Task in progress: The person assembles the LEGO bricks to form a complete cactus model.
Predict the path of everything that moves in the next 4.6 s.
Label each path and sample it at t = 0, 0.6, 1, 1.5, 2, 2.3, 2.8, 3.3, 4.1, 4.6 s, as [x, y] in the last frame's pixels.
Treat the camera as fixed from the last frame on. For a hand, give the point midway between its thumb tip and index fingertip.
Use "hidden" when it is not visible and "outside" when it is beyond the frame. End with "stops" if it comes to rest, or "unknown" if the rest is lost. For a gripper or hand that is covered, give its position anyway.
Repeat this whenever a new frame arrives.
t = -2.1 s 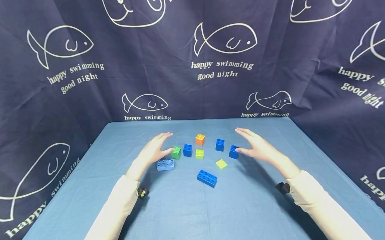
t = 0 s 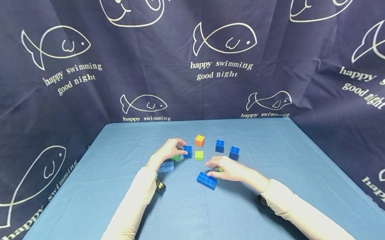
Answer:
small blue square brick: [188, 152] [188, 152] [189, 151] [188, 151] [189, 149] [189, 147] [189, 147] [191, 150] [197, 161] [201, 165]
long dark blue brick: [207, 181] [207, 180] [209, 176] [210, 175] [212, 173] [215, 166] [218, 162] [220, 159] stops
left hand: [191, 150] [191, 150] [191, 150] [191, 150] [192, 147] [192, 145] [193, 146] [194, 150] [201, 161] [204, 166]
right hand: [210, 171] [210, 179] [211, 178] unknown

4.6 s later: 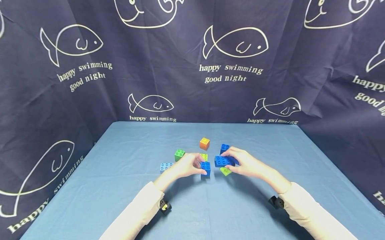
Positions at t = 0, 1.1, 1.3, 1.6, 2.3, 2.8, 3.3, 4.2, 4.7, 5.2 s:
small blue square brick: [206, 168] [205, 173] [205, 174] [205, 175] stops
long dark blue brick: [224, 161] [215, 166] [213, 167] [212, 168] stops
right hand: [227, 162] [218, 167] [216, 168] [214, 169] stops

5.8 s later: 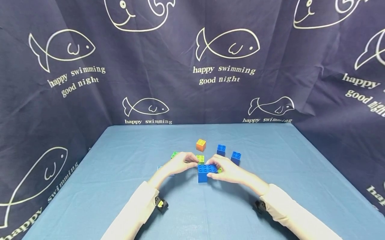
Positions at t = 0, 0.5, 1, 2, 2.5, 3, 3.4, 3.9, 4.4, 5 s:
left hand: [202, 164] [204, 155] [205, 155] [203, 159] [203, 159] [202, 160] [202, 160] [202, 157] stops

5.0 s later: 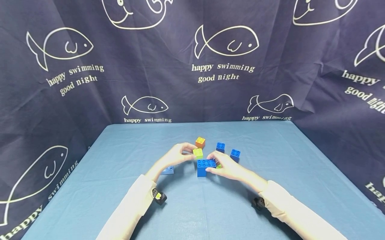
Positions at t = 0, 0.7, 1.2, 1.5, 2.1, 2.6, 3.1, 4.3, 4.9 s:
lime green square brick: [198, 153] [200, 157] [202, 160] stops
left hand: [200, 153] [202, 157] [204, 160] stops

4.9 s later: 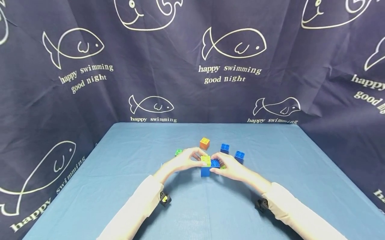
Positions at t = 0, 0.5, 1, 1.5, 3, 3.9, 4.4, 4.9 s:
long light blue brick: [174, 171] [174, 171] [174, 171] [174, 171] [171, 167] [170, 167] [174, 162] [177, 159]
left hand: [210, 161] [210, 161] [210, 162] [208, 160] [176, 165] [174, 168] [179, 163] [182, 159]

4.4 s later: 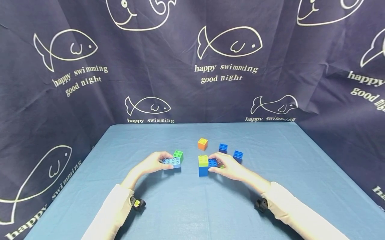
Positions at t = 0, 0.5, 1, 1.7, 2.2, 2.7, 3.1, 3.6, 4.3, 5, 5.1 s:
long light blue brick: [171, 163] [175, 160] [181, 158] [187, 156] [192, 154] [194, 152] [198, 152] stops
left hand: [176, 164] [180, 161] [185, 158] [191, 157] [195, 155] [197, 154] [201, 155] [204, 156] stops

